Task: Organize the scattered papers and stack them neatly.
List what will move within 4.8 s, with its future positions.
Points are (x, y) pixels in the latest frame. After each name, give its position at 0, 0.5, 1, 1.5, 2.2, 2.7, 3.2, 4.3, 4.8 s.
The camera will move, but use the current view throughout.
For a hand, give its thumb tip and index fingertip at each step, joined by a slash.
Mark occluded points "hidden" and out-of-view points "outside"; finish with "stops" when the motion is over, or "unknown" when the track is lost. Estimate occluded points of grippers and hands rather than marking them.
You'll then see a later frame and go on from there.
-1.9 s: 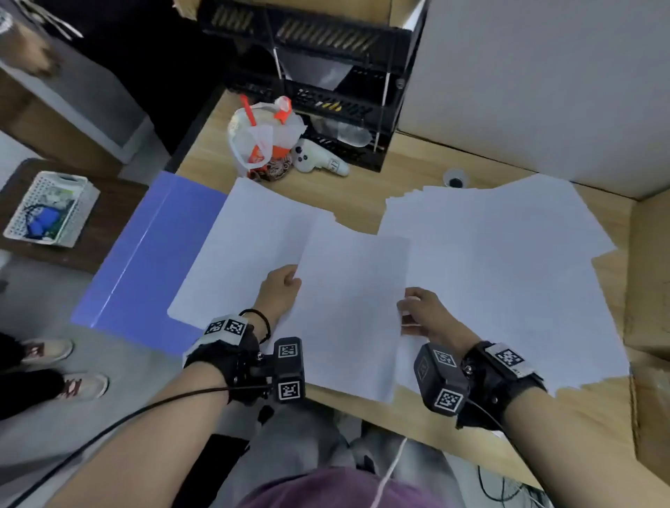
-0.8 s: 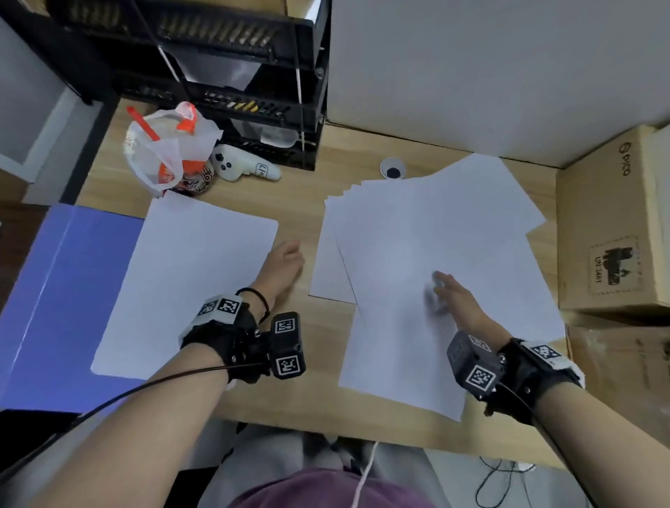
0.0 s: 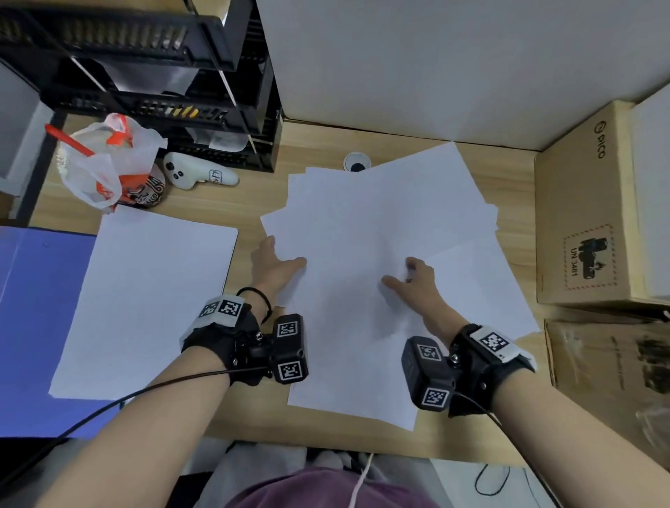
bunch of white sheets: (356, 278) (353, 275) (367, 276) (347, 301) (334, 300) (332, 316) (350, 317) (402, 196) (393, 239)
left hand: (304, 257)/(271, 238) (299, 264)/(276, 243) (317, 252)/(308, 251) (286, 274)/(286, 265) (268, 282)/(278, 292) (264, 293)/(266, 280) (298, 296)/(300, 296) (320, 201)/(322, 181) (324, 224)/(327, 192)
right hand: (380, 278)/(404, 264) (385, 270)/(394, 272) (409, 290)/(420, 289) (434, 289)/(438, 298) (395, 291)/(389, 294) (398, 330)/(398, 318) (412, 321)/(426, 307) (462, 212)/(459, 191) (465, 259)/(473, 212)

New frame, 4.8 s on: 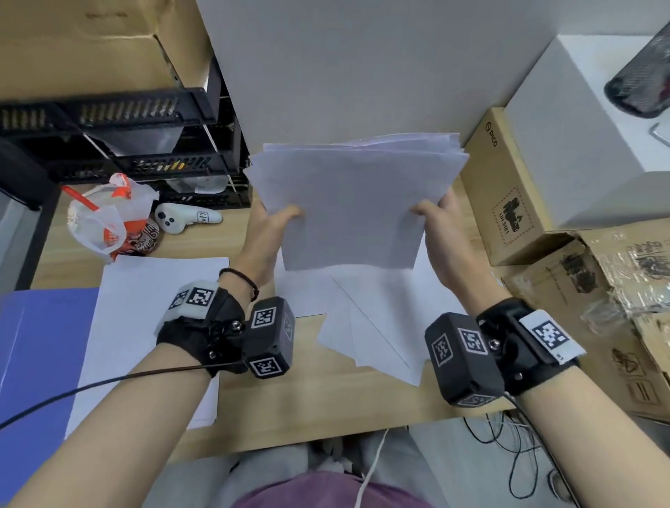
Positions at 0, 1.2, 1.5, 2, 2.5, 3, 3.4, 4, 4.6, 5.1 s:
bunch of white sheets: (356, 204) (349, 191) (342, 207) (277, 311) (160, 331) stops
bunch of white sheets: (377, 314) (377, 314) (377, 314) (377, 314) (377, 314) (377, 314) (377, 314) (375, 281) (354, 296) (385, 284)
left hand: (304, 209)/(301, 190) (298, 220)/(299, 200) (289, 226)/(296, 214) (213, 313)/(229, 301) (96, 338)/(102, 318) (179, 300)/(187, 291) (266, 281)/(269, 270) (298, 276)/(291, 270) (303, 285)/(299, 287) (306, 265)/(292, 255)
right hand: (412, 214)/(408, 181) (395, 209)/(387, 189) (392, 215)/(382, 216) (326, 310)/(320, 308) (212, 327)/(209, 325) (288, 293)/(285, 288) (405, 286)/(413, 284) (409, 264)/(425, 256) (358, 285)/(371, 283) (452, 270)/(449, 271)

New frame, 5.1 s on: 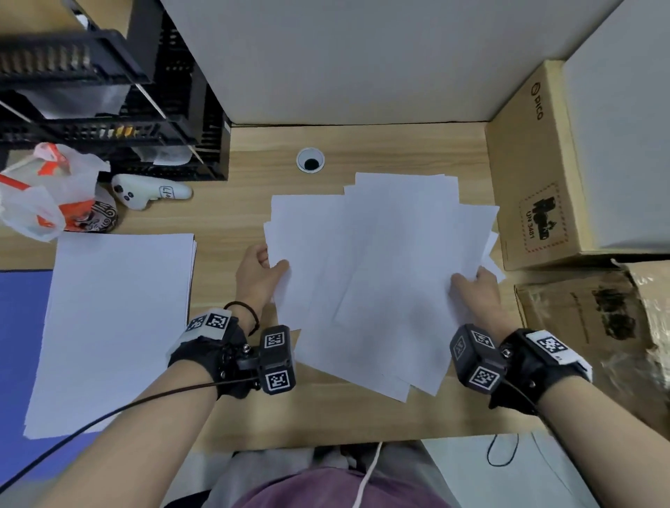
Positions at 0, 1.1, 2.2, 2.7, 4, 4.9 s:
bunch of white sheets: (377, 281) (389, 304) (310, 239) (311, 281) (288, 274) (118, 326)
left hand: (284, 260)/(270, 245) (349, 277)/(333, 258) (274, 265)/(268, 245) (266, 270)/(267, 243) (228, 277)/(251, 252) (148, 307)/(161, 292)
right hand: (455, 277)/(452, 277) (439, 298)/(460, 281) (379, 298)/(386, 268) (379, 294)/(384, 271) (345, 283)/(340, 278) (258, 301)/(257, 288)

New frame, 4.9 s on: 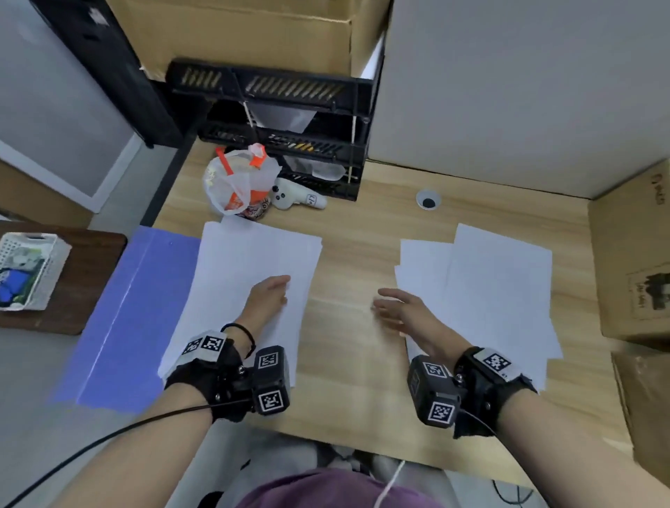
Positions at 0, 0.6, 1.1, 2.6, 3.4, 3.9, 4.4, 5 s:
small bunch of white sheets: (484, 299) (484, 299) (479, 291) (440, 320) (495, 279) (513, 274) (475, 293) (459, 264)
left hand: (282, 288)/(291, 279) (394, 288)/(391, 282) (419, 306)/(417, 293) (380, 308)/(378, 299) (419, 266)/(394, 221) (448, 264)/(452, 249) (420, 290)/(426, 254) (392, 278)/(395, 257)
right hand: (379, 304)/(376, 294) (491, 339)/(486, 326) (462, 330)/(453, 318) (504, 353)/(512, 342) (508, 293)/(497, 278) (552, 310)/(561, 285) (515, 325)/(519, 297) (497, 296)/(489, 282)

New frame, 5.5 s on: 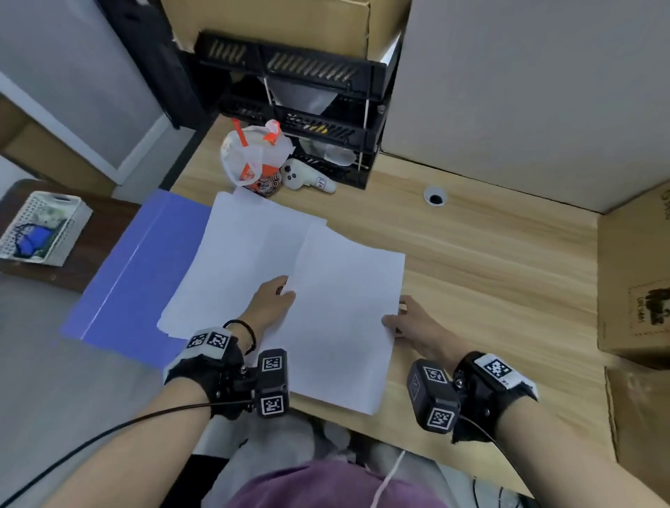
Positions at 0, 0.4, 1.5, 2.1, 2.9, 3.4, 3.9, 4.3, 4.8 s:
thick stack of white paper: (239, 262) (239, 262) (276, 284) (283, 288) (394, 311) (564, 212) (512, 251) (531, 238) (504, 224)
small bunch of white sheets: (340, 314) (259, 279) hidden hidden hidden hidden hidden hidden hidden
left hand: (290, 293)/(303, 285) (207, 255)/(192, 234) (258, 232)/(248, 212) (277, 243)/(278, 230) (381, 270)/(378, 253) (514, 183)/(500, 149) (443, 240)/(438, 209) (448, 229)/(461, 209) (436, 226)/(423, 193)
right hand: (382, 322)/(382, 306) (317, 292)/(322, 276) (349, 298)/(341, 295) (345, 289)/(341, 284) (428, 312)/(431, 316) (582, 240)/(580, 220) (553, 260)/(560, 245) (572, 245)/(570, 212) (531, 256)/(530, 233)

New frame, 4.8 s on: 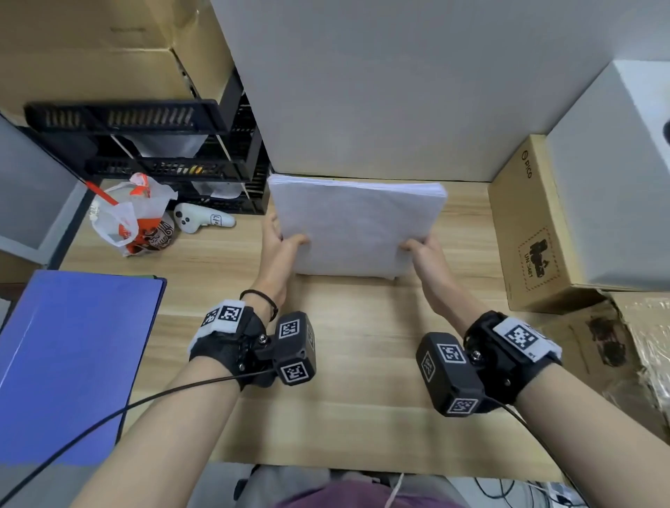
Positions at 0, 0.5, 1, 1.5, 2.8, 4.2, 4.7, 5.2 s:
thick stack of white paper: (355, 226) (350, 209) (345, 228) (371, 196) (319, 256) (301, 306) (300, 243) (323, 290)
left hand: (307, 241)/(290, 211) (293, 215)/(292, 191) (284, 215)/(293, 217) (258, 187)/(287, 180) (241, 267)/(243, 243) (239, 297)/(241, 294) (257, 283)/(258, 274) (259, 292)/(269, 291)
right hand: (403, 246)/(401, 223) (400, 212)/(403, 194) (395, 231)/(387, 238) (427, 239)/(420, 233) (391, 298)/(392, 271) (385, 319)/(376, 308) (325, 274)/(317, 270) (350, 313)/(348, 301)

